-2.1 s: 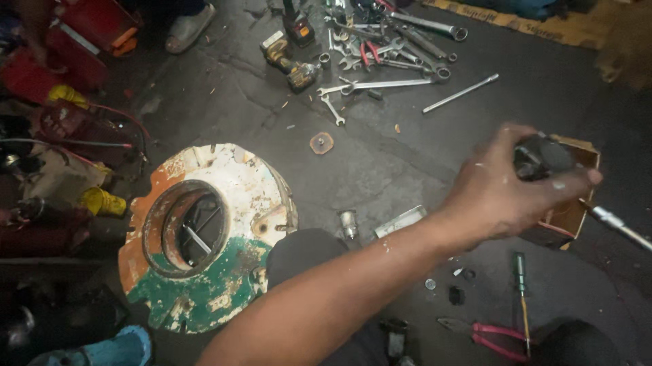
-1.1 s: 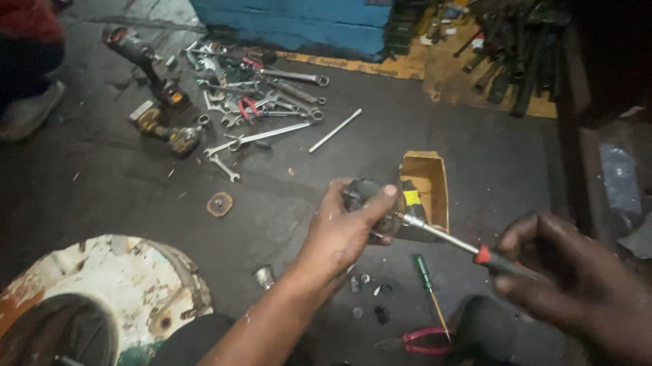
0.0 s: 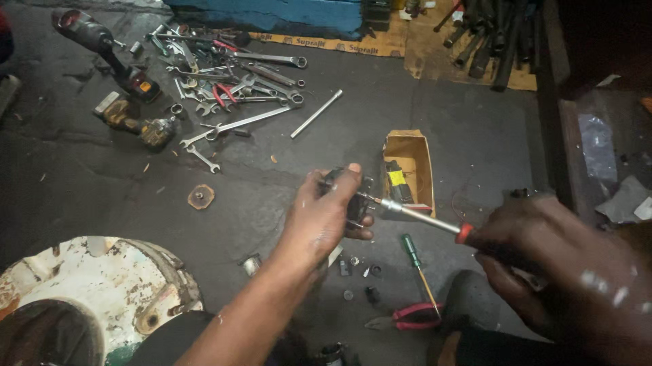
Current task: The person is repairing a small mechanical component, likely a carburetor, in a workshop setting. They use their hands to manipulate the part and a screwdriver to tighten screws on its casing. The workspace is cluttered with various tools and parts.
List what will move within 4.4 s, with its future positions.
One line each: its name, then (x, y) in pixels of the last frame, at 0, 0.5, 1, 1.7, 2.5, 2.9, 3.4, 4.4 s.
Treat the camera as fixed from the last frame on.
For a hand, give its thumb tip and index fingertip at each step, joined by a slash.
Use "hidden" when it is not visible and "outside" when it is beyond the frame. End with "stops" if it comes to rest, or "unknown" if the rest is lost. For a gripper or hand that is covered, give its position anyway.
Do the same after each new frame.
small black mechanical component: (346, 195) (343, 192) (345, 200) (343, 196) (336, 192) (339, 198) (344, 196) (345, 211)
screwdriver with red and black handle: (457, 231) (453, 244) (453, 233) (448, 229) (445, 233) (443, 244) (442, 224) (436, 241)
left hand: (355, 167)/(353, 179) (359, 176)/(338, 171) (353, 169)/(349, 185) (350, 167)/(344, 177) (346, 164)/(336, 170) (351, 179)/(334, 174) (350, 163)/(350, 178) (346, 178)/(344, 194)
right hand: (492, 272)/(490, 246) (491, 253)/(496, 263) (495, 302)/(457, 241) (494, 268)/(464, 226) (489, 279)/(463, 234) (477, 271)/(467, 245) (488, 265)/(467, 227) (485, 286)/(446, 252)

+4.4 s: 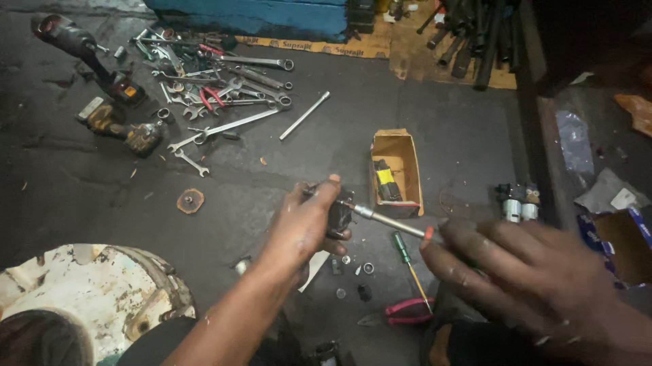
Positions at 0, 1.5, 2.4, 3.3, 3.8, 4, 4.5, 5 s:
small black mechanical component: (334, 209) (325, 207) (335, 209) (334, 215) (328, 203) (328, 196) (322, 193) (321, 193)
screwdriver with red and black handle: (423, 235) (412, 227) (426, 232) (422, 234) (419, 253) (418, 251) (434, 234) (433, 235)
left hand: (334, 176)/(333, 193) (328, 176)/(325, 191) (336, 175)/(332, 191) (338, 183)/(332, 197) (342, 183)/(315, 174) (332, 174)/(328, 177) (306, 161)/(324, 176) (308, 163)/(321, 173)
right hand: (470, 277)/(433, 245) (433, 248)/(439, 231) (444, 265)/(443, 234) (433, 264)/(433, 226) (427, 259)/(418, 247) (434, 245)/(420, 259) (453, 268)/(436, 225) (449, 270)/(433, 227)

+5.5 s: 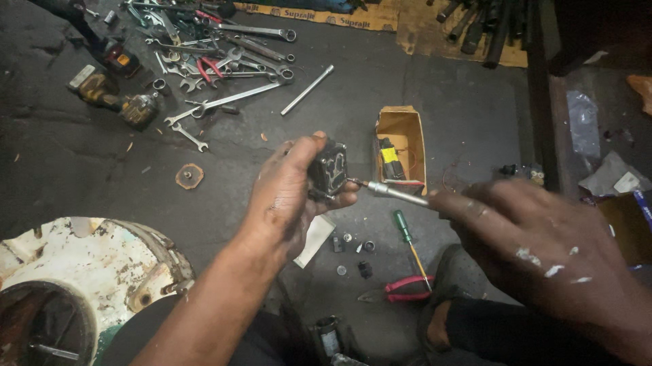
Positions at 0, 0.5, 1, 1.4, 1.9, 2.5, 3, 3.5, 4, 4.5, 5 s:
small black mechanical component: (327, 169) (332, 176) (332, 175) (329, 173) (328, 174) (335, 174) (329, 153) (330, 125) (323, 137) (322, 139) (325, 145)
screwdriver with red and black handle: (430, 204) (435, 214) (434, 221) (436, 205) (433, 208) (429, 217) (414, 188) (421, 176) (409, 185) (405, 183) (413, 188)
left hand: (318, 138)/(326, 147) (328, 144)/(327, 148) (328, 146)/(322, 140) (324, 143)/(321, 142) (323, 146)/(323, 148) (334, 146)/(331, 146) (323, 119)/(324, 127) (322, 90)/(327, 98) (310, 106)/(319, 110) (305, 107)/(318, 116) (311, 109)/(322, 118)
right hand: (462, 235)/(440, 201) (446, 235)/(453, 203) (460, 234)/(465, 233) (458, 238)/(466, 209) (460, 239)/(471, 211) (446, 224)/(451, 217) (447, 212)/(422, 185) (436, 201)/(443, 171) (429, 193)/(426, 177) (429, 219)/(425, 191) (440, 208)/(447, 189)

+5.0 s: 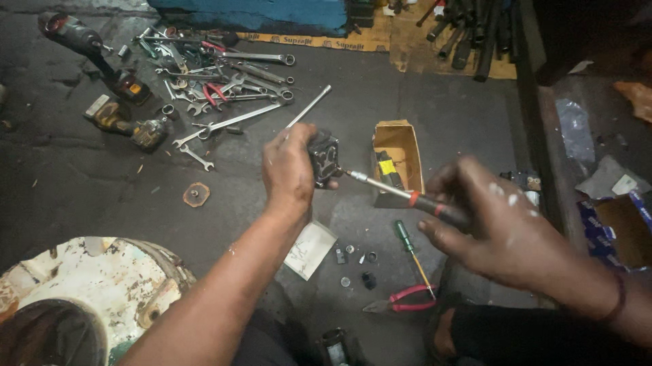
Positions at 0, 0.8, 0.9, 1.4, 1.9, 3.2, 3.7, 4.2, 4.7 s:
right hand: (434, 214)/(440, 195) (435, 215)/(439, 193) (433, 224)/(435, 202) (429, 224)/(433, 202) (432, 200)/(425, 193) (424, 227)/(413, 197) (429, 215)/(429, 193) (427, 205)/(428, 204) (431, 222)/(413, 193)

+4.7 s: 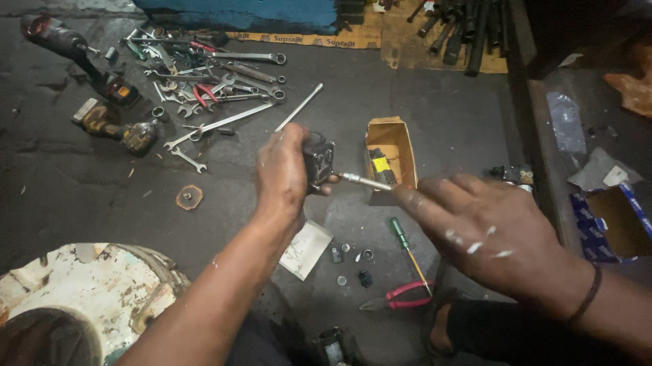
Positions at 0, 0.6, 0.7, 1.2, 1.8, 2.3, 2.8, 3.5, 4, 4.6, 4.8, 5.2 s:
screwdriver with red and black handle: (394, 189) (403, 197) (396, 191) (406, 198) (393, 199) (395, 205) (393, 196) (398, 196) (385, 193) (414, 178) (410, 174) (406, 176)
right hand: (424, 219)/(405, 191) (422, 229)/(420, 197) (431, 224)/(412, 194) (422, 215)/(420, 200) (435, 223)/(404, 197) (414, 212)/(415, 204) (415, 224)/(401, 205) (422, 221)/(418, 202) (405, 224)/(393, 196) (430, 206)/(419, 175) (428, 203)/(415, 168) (422, 203)/(413, 168)

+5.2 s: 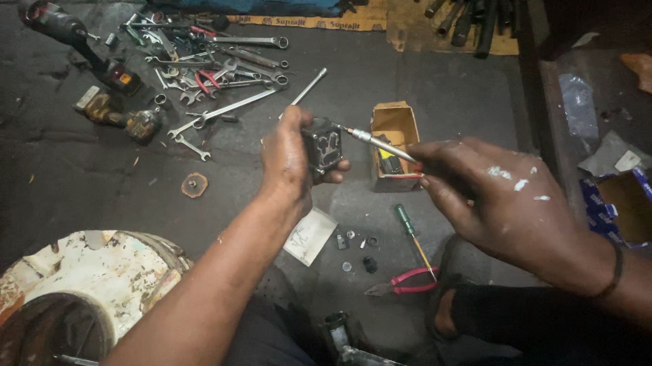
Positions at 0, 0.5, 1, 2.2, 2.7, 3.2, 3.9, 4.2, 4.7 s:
small black mechanical component: (323, 146) (331, 152) (333, 155) (334, 167) (324, 140) (327, 151) (337, 154) (335, 154) (334, 160)
screwdriver with red and black handle: (413, 161) (416, 155) (427, 168) (416, 176) (427, 155) (403, 173) (409, 170) stops
left hand: (305, 112)/(322, 124) (314, 116)/(326, 134) (322, 119)/(330, 132) (329, 132)/(331, 145) (307, 105)/(326, 121) (314, 117)/(328, 128) (329, 118)/(336, 131) (330, 116)/(336, 131) (331, 119)/(329, 139)
right hand: (429, 188)/(419, 153) (447, 186)/(420, 162) (435, 185)/(435, 157) (428, 199)/(417, 175) (445, 194)/(424, 150) (430, 208)/(408, 170) (437, 208)/(418, 173) (439, 210)/(419, 174) (442, 205)/(413, 183)

